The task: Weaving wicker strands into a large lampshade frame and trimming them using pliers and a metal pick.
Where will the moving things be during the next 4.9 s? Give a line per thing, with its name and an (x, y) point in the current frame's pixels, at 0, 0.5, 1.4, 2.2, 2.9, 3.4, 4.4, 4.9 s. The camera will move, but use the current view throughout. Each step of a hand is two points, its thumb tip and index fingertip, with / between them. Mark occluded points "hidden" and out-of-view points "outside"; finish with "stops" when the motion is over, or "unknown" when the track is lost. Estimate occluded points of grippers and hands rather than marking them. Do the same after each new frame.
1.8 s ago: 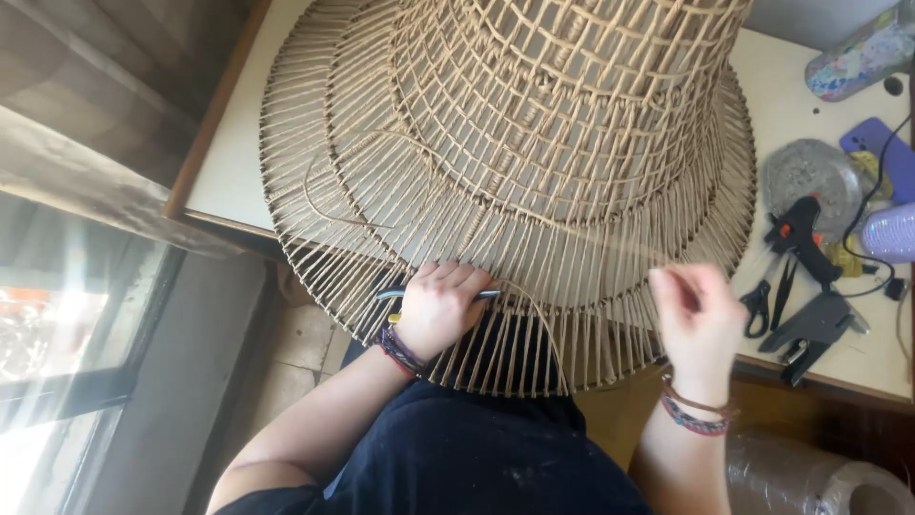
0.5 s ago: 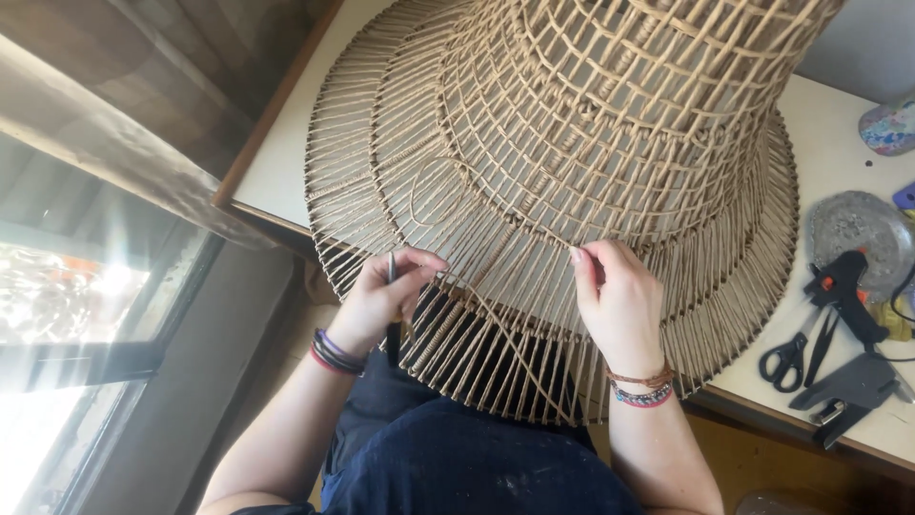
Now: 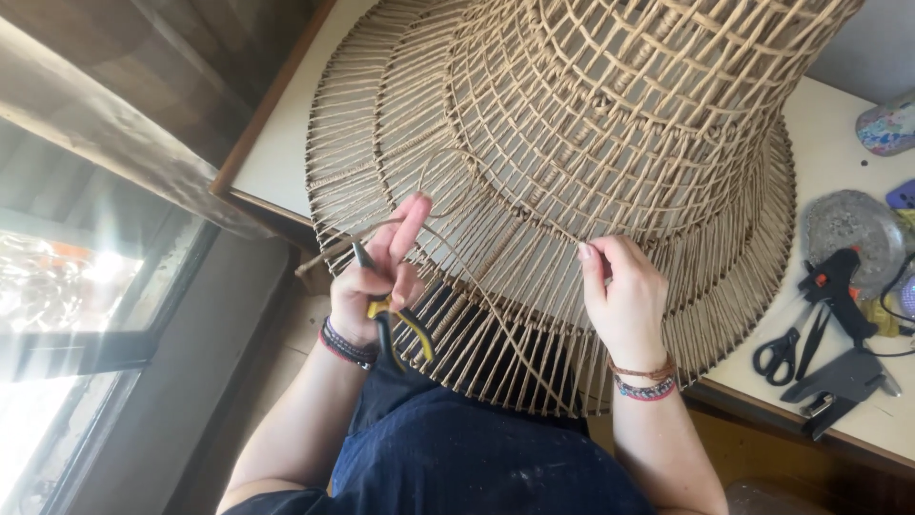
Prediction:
yellow and black needle-nose pliers: (380, 305) (379, 232) (333, 245) (417, 263) (433, 207) (436, 168) (398, 249) (456, 279)
long tan wicker strand: (457, 262) (440, 208) (566, 241) (529, 268) (568, 237) (534, 211) (574, 229) (584, 248)
left hand: (388, 290)/(414, 197) (385, 160)/(398, 160) (416, 212)/(450, 149) (492, 256)/(519, 231) (482, 184)/(486, 163) (464, 154)/(474, 152) (478, 245)/(489, 214) (505, 281)/(507, 291)
right hand: (588, 245)/(587, 256) (585, 241)/(587, 253) (639, 291)/(649, 302) (557, 237)/(579, 262) (618, 275)/(619, 285) (570, 237)/(595, 278) (635, 256)/(636, 271) (633, 292)/(624, 307)

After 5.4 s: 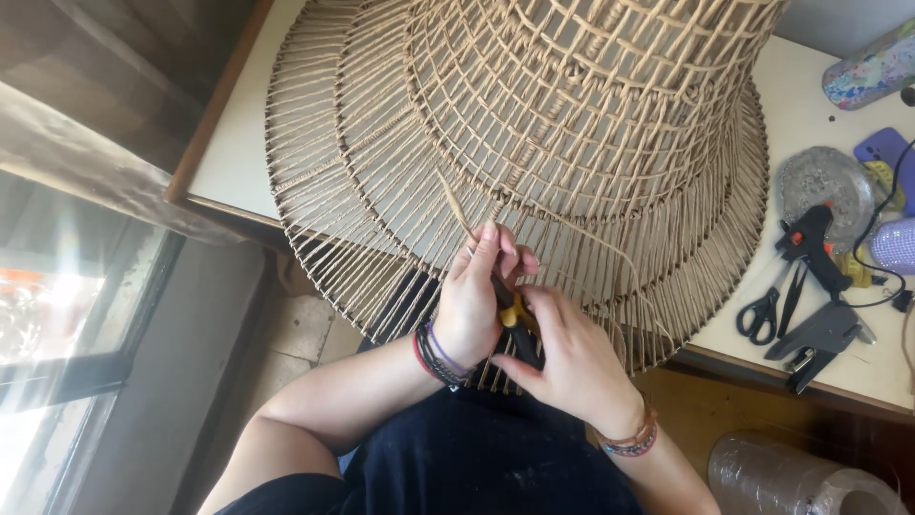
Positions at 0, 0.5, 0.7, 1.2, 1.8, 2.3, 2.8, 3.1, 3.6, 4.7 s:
yellow and black needle-nose pliers: (512, 312) (645, 303) (615, 287) (605, 265) (599, 257) (679, 306) (672, 273) (644, 285) (641, 288) (569, 245)
long tan wicker strand: (565, 225) (552, 218) (533, 209) (543, 196) (531, 192) (578, 231) (585, 227) (547, 228) (544, 215) (516, 182)
left hand: (491, 228)/(508, 251) (491, 209)/(501, 208) (513, 221)/(517, 214) (525, 195)/(520, 208) (504, 183)/(499, 190) (522, 224)/(479, 193) (506, 246)/(458, 169) (473, 242)/(426, 157) (459, 179)/(447, 121) (511, 173)/(501, 187)
right hand: (495, 359)/(521, 292) (620, 348)/(598, 325) (623, 325)/(596, 320) (628, 305)/(596, 310) (619, 291)/(589, 300) (693, 327)/(707, 320) (667, 295)/(673, 265) (641, 305)/(641, 278) (644, 311)/(645, 277) (588, 281)/(556, 278)

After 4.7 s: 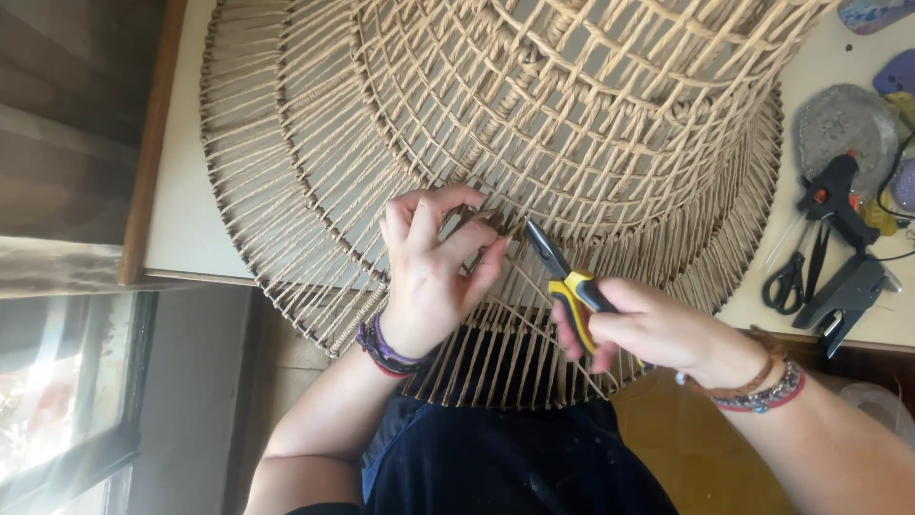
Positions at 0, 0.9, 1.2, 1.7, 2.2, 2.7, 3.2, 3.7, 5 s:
yellow and black needle-nose pliers: (572, 288) (655, 330) (607, 308) (610, 293) (681, 316) (697, 326) (653, 269) (649, 252) (811, 316)
long tan wicker strand: (503, 243) (581, 289) (548, 253) (542, 237) (579, 252) (612, 297) (574, 247) (580, 235) (683, 292)
left hand: (496, 234)/(486, 250) (577, 295)/(568, 276) (546, 244)/(533, 258) (537, 234)/(524, 238) (551, 263)/(524, 212) (615, 303)/(602, 286) (569, 250)/(560, 271) (578, 235)/(560, 252) (564, 297)/(503, 238)
right hand: (600, 332)/(561, 326) (659, 367)/(659, 366) (626, 342)/(591, 350) (636, 327)/(619, 350) (705, 321)/(715, 320) (714, 345)/(702, 313) (675, 293)/(653, 314) (695, 275)/(660, 295) (805, 341)/(812, 302)

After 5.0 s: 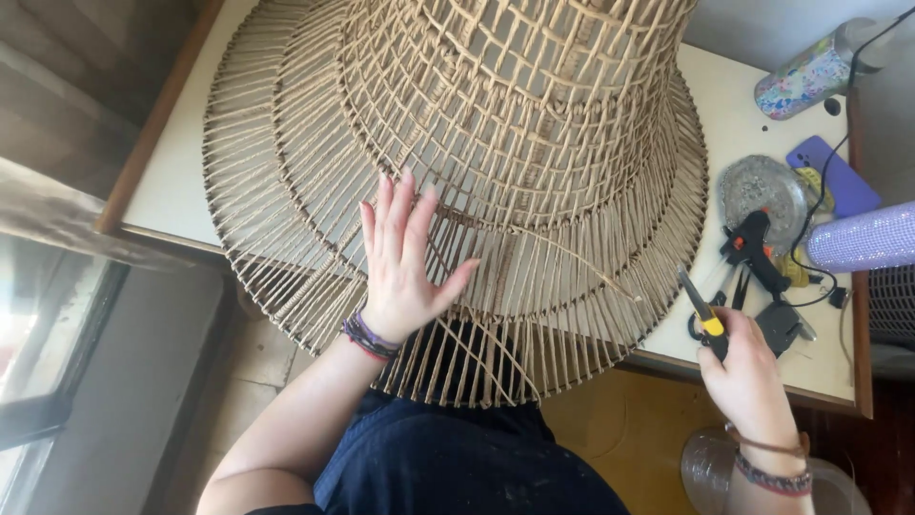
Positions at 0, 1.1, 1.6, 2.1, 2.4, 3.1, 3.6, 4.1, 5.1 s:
yellow and black needle-nose pliers: (711, 325) (374, 308) (382, 305) (393, 295) (363, 299) (384, 308) (391, 307) (382, 302) (372, 282)
long tan wicker strand: (572, 255) (511, 231) (580, 255) (592, 253) (623, 239) (600, 263) (510, 235) (575, 253) (496, 226)
left hand: (481, 258)/(428, 190) (394, 313)/(386, 302) (402, 309)/(386, 301) (411, 297)/(394, 293) (380, 301)/(371, 299) (393, 320)/(402, 304) (408, 310)/(398, 299) (403, 299)/(388, 291) (393, 279)/(377, 279)
right hand: (705, 346)/(713, 313) (513, 234)/(533, 244) (637, 277)/(643, 312) (659, 270)/(651, 290) (685, 257)/(674, 287) (641, 265)/(651, 261) (514, 240)/(517, 247) (639, 264)/(645, 308) (498, 226)/(504, 238)

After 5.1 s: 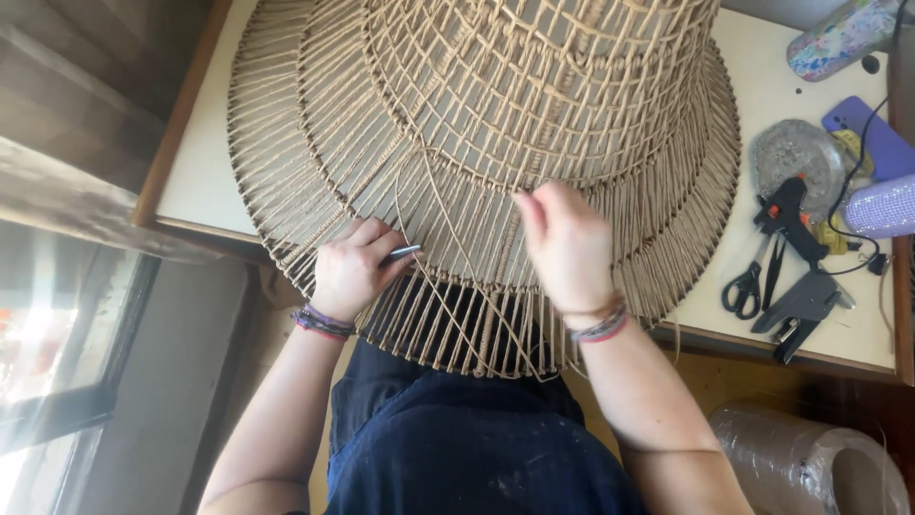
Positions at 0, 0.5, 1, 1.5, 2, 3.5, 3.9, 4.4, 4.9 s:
long tan wicker strand: (519, 192) (530, 195) (541, 197) (554, 206) (595, 222) (547, 211) (530, 200) (551, 210) (595, 220)
right hand: (521, 192)/(527, 204) (509, 200)/(536, 197) (536, 214)/(555, 212) (566, 226)/(585, 221) (633, 255)/(644, 263) (563, 230)/(582, 245) (516, 205)/(535, 203) (564, 235)/(580, 231) (627, 263)/(627, 274)

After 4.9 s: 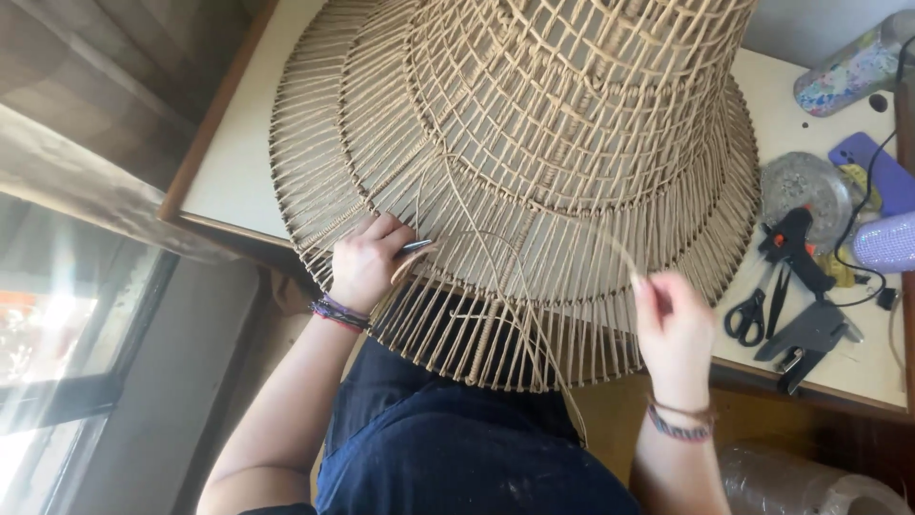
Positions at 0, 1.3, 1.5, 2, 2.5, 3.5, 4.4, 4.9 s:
long tan wicker strand: (608, 236) (600, 251) (571, 226) (627, 224) (588, 254) (561, 227) (549, 213) (518, 196)
right hand: (638, 279)/(638, 289) (654, 289)/(668, 309) (586, 245)/(608, 241) (655, 272)/(664, 276) (639, 298)/(649, 317) (563, 272)/(571, 284) (554, 235)/(566, 228) (519, 195)/(532, 217)

